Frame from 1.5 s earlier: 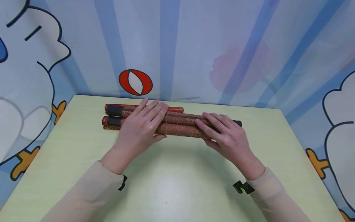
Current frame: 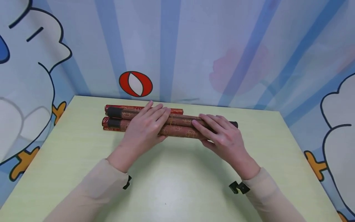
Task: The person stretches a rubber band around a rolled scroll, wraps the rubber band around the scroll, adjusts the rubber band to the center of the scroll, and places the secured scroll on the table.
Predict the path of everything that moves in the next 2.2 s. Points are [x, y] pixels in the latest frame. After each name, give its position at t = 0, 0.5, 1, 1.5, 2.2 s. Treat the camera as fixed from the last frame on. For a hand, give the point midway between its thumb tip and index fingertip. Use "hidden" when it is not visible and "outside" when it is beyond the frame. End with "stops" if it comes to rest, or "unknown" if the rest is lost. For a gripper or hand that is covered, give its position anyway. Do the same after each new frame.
left hand: [169, 123] [173, 123] [174, 121] [179, 123] [165, 125]

